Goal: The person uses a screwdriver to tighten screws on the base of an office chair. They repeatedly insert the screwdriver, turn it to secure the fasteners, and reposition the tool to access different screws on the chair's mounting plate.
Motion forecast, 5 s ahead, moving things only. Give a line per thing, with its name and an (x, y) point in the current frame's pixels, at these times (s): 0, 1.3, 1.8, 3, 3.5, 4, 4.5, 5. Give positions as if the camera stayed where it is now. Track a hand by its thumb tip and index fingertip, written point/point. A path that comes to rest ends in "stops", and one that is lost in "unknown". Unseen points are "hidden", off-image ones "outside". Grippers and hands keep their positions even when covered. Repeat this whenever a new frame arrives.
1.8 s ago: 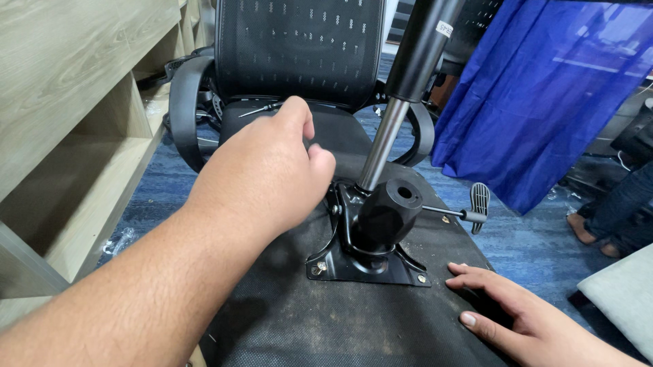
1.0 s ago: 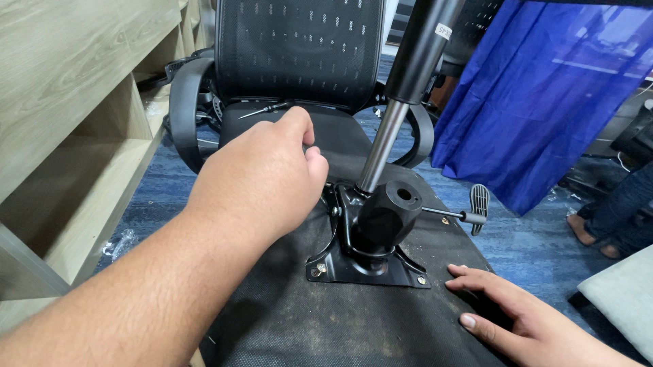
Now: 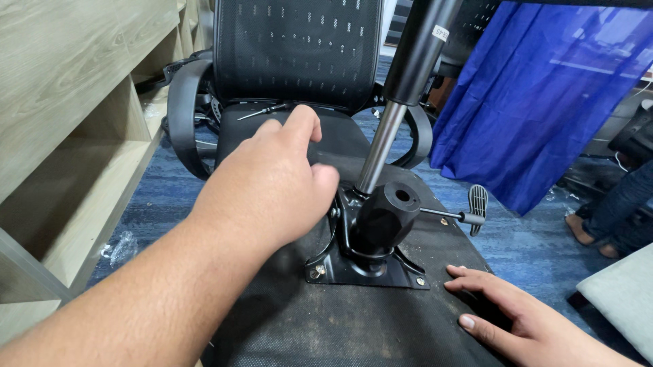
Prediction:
large black-handled screwdriver: hidden (303, 163) (304, 157) (316, 129) (314, 130) (317, 132) (322, 136) (323, 142)
left hand: (326, 162)/(308, 135) (319, 163)/(297, 142) (318, 157)/(296, 153) (329, 138)/(310, 87) (330, 138)/(317, 93) (334, 129)/(306, 132) (335, 136)/(315, 124) (339, 143)/(326, 114)

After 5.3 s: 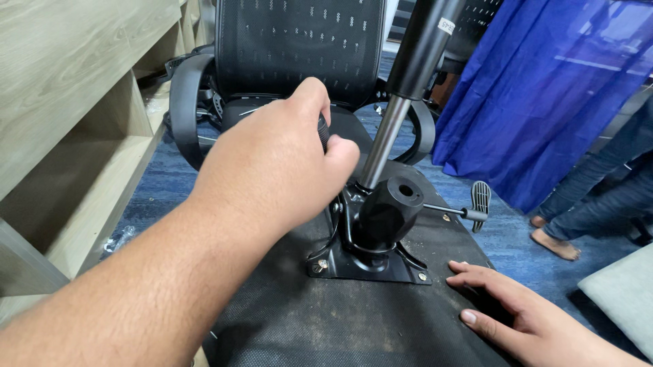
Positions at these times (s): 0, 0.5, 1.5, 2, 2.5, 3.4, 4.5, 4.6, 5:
large black-handled screwdriver: (323, 137) (333, 134) (316, 129) (326, 137) (322, 132) (315, 123) (308, 142) stops
left hand: (336, 141)/(317, 124) (347, 136)/(331, 117) (336, 123)/(304, 128) (340, 129)/(314, 142) (313, 167)/(283, 145) (334, 134)/(308, 112) (326, 131)/(303, 135) (324, 130)/(301, 128) (326, 133)/(299, 123)
right hand: (465, 315)/(454, 285) (466, 316)/(455, 286) (471, 321)/(459, 290) (470, 324)/(457, 294) (474, 335)/(460, 296) (476, 336)/(452, 320) (472, 341)/(453, 330) stops

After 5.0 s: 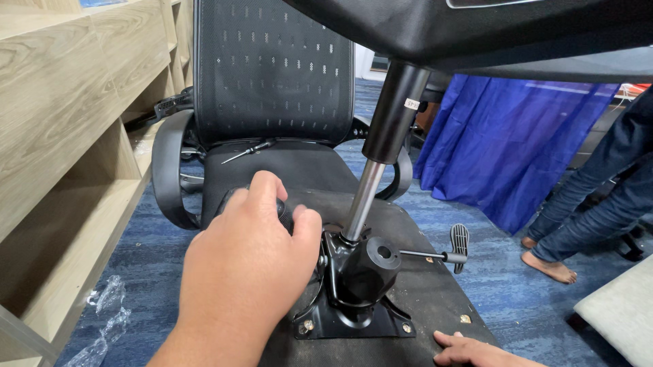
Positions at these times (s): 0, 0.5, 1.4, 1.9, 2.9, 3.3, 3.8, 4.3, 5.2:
large black-handled screwdriver: (283, 212) (279, 220) (416, 289) (518, 341) (453, 329) (458, 333) (461, 334) (466, 339) (532, 278)
left hand: (302, 207)/(275, 196) (287, 209)/(271, 215) (452, 223)/(415, 202) (537, 354)/(504, 342) (388, 310)/(358, 245) (389, 306)/(365, 250) (391, 306)/(369, 251) (391, 302)/(370, 252) (427, 291)/(410, 236)
right hand: outside/(442, 356) (464, 366)/(443, 355) (467, 357)/(451, 323) (519, 366)/(508, 284) outside outside outside outside (531, 275)/(528, 273)

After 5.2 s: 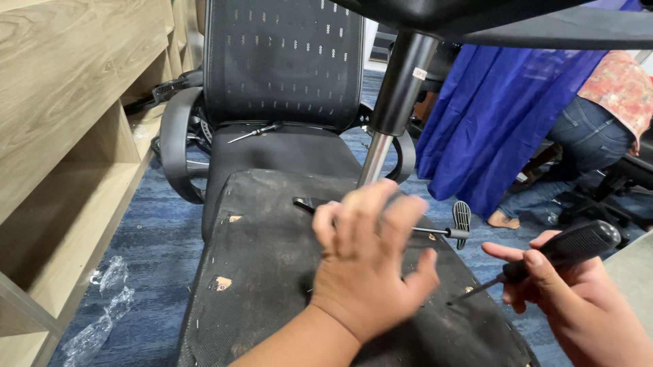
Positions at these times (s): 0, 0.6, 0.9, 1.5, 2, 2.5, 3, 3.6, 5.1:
large black-handled screwdriver: (536, 262) (515, 274) (505, 274) (510, 271) (511, 270) (504, 277) (503, 283) (501, 287) (512, 297)
left hand: (432, 262)/(417, 206) (453, 339)/(445, 273) (423, 314)/(427, 301) (429, 304)/(431, 294) (431, 298)/(432, 295) (428, 307)/(426, 301) (428, 305)/(427, 303) (428, 308)/(428, 303) (435, 312)/(433, 305)
right hand: (535, 259)/(532, 258) (515, 272)/(507, 265) (518, 270)/(533, 242) (562, 270)/(561, 241) (571, 263)/(572, 246) (562, 265)/(555, 247) (554, 271)/(549, 265) (565, 283)/(561, 265) (581, 302)/(573, 282)

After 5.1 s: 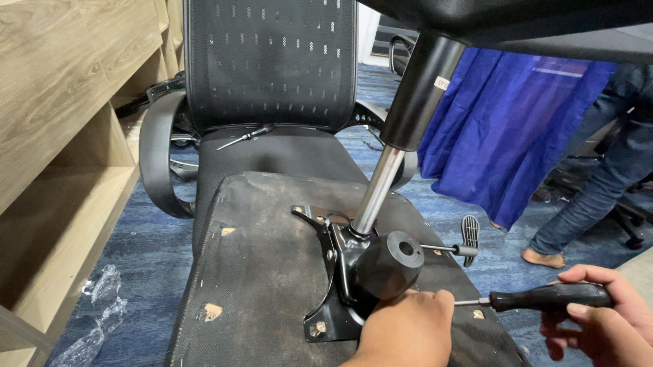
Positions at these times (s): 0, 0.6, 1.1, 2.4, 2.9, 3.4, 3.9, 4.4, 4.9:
large black-handled screwdriver: (512, 301) (510, 305) (505, 308) (505, 302) (494, 293) (490, 289) (486, 285) (471, 275) (480, 280)
left hand: (436, 321)/(433, 313) (433, 323)/(433, 316) (434, 324)/(433, 315) (437, 324)/(435, 311) (430, 318)/(429, 309) (429, 318)/(428, 306) (425, 316)/(426, 305) (459, 328)/(453, 324) (192, 151)/(118, 116)
right hand: (580, 303)/(571, 282) (579, 295)/(563, 290) (567, 293)/(558, 282) (573, 296)/(559, 281) (560, 280)/(547, 278) (552, 264)/(536, 274) (541, 254)/(531, 265) (524, 259)/(516, 263) (533, 268)/(523, 269)

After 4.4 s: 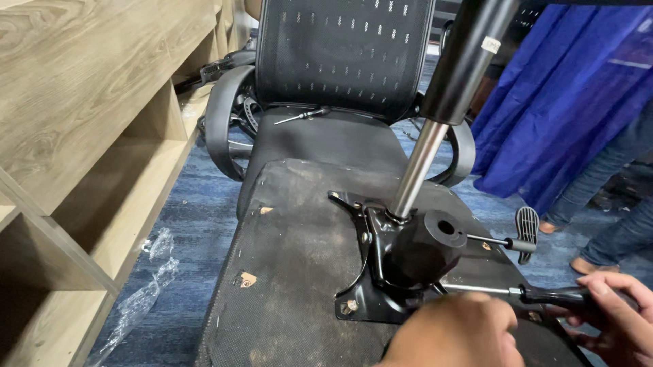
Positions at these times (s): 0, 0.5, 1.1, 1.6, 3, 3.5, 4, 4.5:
large black-handled screwdriver: (531, 294) (542, 300) (534, 295) (538, 289) (504, 215) (475, 207) (541, 214) (520, 248)
black mesh-back office chair with armrests: (329, 103) (329, 103) (313, 105) (317, 106) (310, 108) stops
left hand: (515, 341)/(507, 336) (258, 130)/(201, 93) (235, 138)/(190, 116) (245, 150)/(205, 133) (278, 207)/(264, 228) (252, 223)/(221, 234) (387, 257)/(380, 234) outside/(522, 328)
right hand: (603, 286)/(591, 289) (614, 297)/(600, 296) (605, 293)/(590, 290) (591, 275)/(576, 278) (552, 203)/(538, 213) (527, 193)/(518, 194) (605, 196)/(601, 198) (587, 242)/(592, 216)

